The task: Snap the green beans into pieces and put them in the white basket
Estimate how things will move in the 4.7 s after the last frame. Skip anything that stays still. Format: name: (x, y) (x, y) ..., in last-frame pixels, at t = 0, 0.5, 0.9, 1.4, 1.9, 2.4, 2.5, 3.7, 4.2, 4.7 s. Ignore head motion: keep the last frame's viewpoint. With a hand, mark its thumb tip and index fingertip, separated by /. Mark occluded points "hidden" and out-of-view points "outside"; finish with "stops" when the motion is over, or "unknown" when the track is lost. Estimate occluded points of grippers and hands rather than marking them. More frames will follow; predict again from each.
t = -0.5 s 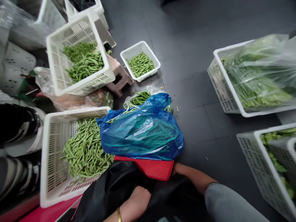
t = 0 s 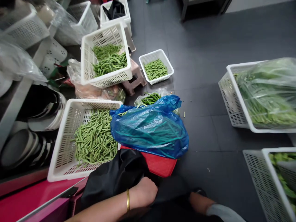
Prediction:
blue plastic bag of beans: (149, 128) (149, 128) (150, 133) (145, 128) outside hidden hidden (151, 149) (146, 161) (144, 181)
left hand: (152, 194)/(152, 200) (148, 193)/(148, 196) (100, 118)/(105, 120) (115, 104)/(116, 105) unknown

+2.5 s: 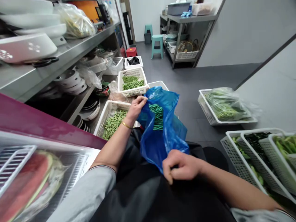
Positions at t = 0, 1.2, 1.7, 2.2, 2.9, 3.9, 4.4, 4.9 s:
blue plastic bag of beans: (162, 126) (160, 120) (159, 120) (160, 122) (160, 124) stops
handful of green beans: hidden hidden hidden hidden hidden (153, 126) (153, 141) (156, 131)
right hand: (169, 175)/(171, 184) (160, 125)/(160, 118) (165, 111)/(162, 106) (165, 132)/(162, 129) (158, 123)/(159, 123) (158, 132)/(158, 134) (154, 136)/(155, 138) (158, 127)/(158, 132)

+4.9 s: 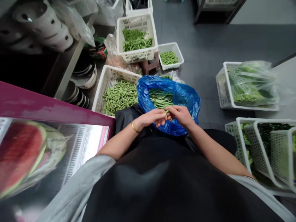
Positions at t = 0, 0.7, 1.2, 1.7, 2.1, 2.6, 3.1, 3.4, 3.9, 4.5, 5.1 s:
handful of green beans: (166, 112) (157, 133) (155, 124) (153, 110) (166, 106) (161, 102) (161, 106) (164, 114) (164, 116) (151, 115) (160, 109)
left hand: (169, 115)/(166, 120) (154, 131)/(155, 133) (154, 131)/(158, 129) (154, 111)/(154, 112) (168, 103)/(170, 109) (169, 104)/(166, 107) (163, 111)/(166, 111) (168, 115)/(167, 121) (166, 112)/(161, 117) (161, 109)/(155, 114) (165, 105)/(167, 107)
right hand: (169, 108)/(167, 113) (171, 107)/(169, 103) (168, 108)/(167, 108) (164, 102)/(164, 100) (175, 99)/(176, 99) (171, 115)/(169, 117) (170, 120)/(169, 118) (173, 102)/(176, 105) (162, 119)/(165, 119) (162, 116)/(163, 119) (172, 118)/(166, 113)

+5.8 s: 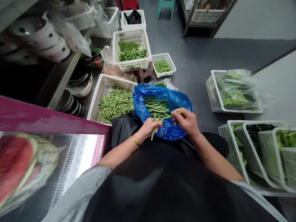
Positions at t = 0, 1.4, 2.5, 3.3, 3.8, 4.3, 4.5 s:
handful of green beans: (156, 122) (155, 120) (146, 118) (157, 124) (155, 122) (153, 120) (156, 124)
left hand: (164, 124)/(164, 127) (161, 113)/(158, 115) (152, 108)/(151, 113) (163, 125)/(160, 128) (163, 115)/(161, 119) (162, 116)/(161, 119) (164, 124)/(163, 126)
right hand: (173, 112)/(171, 113) (164, 121)/(168, 123) (156, 118)/(158, 119) (166, 120)/(167, 126) (163, 125)/(168, 130) (175, 116)/(176, 124) (173, 130)/(172, 130)

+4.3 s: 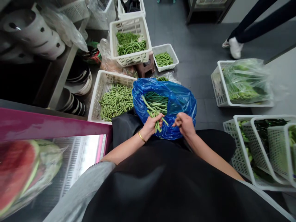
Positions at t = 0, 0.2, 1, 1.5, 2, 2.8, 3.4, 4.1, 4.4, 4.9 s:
handful of green beans: (155, 118) (158, 123) (158, 126) (157, 125) (147, 118) (157, 124) (157, 128) (156, 125) (148, 119) (155, 120)
left hand: (164, 114)/(163, 117) (166, 123)/(166, 125) (169, 127)/(164, 128) (166, 121)/(163, 123) (156, 113)/(155, 115) (163, 118)/(161, 120) (160, 124)/(161, 125) (162, 124)/(159, 123) (154, 116)/(152, 114) (162, 115)/(162, 114)
right hand: (178, 114)/(179, 122) (176, 129)/(175, 128) (166, 129)/(168, 133) (167, 120)/(168, 127) (163, 99)/(162, 99) (173, 124)/(172, 129) (174, 117)/(173, 120) (169, 134)/(175, 143) (157, 108)/(159, 107) (164, 117)/(166, 117)

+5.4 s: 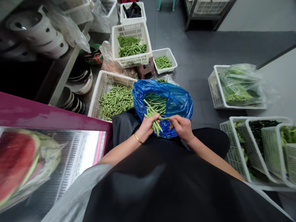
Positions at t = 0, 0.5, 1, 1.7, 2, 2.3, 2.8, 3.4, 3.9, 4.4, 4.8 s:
handful of green beans: (154, 120) (156, 126) (151, 123) (155, 125) (155, 125) (156, 126) (154, 120) (153, 118) (157, 120) stops
left hand: (160, 114)/(158, 114) (164, 126)/(164, 126) (157, 116)/(155, 119) (162, 123)/(160, 122) (162, 125)/(162, 123) (162, 126)/(163, 124) (159, 116)/(158, 115) (160, 118)/(155, 112) (163, 121)/(159, 115) (163, 118)/(161, 113) (166, 121)/(160, 115)
right hand: (169, 118)/(169, 123) (173, 114)/(169, 112) (171, 120)/(171, 122) (161, 123)/(162, 124) (164, 125)/(170, 129) (171, 134)/(176, 140) (158, 126)/(163, 129) (161, 125)/(162, 126) (162, 127)/(163, 130) (178, 127)/(174, 127) (166, 123)/(166, 128)

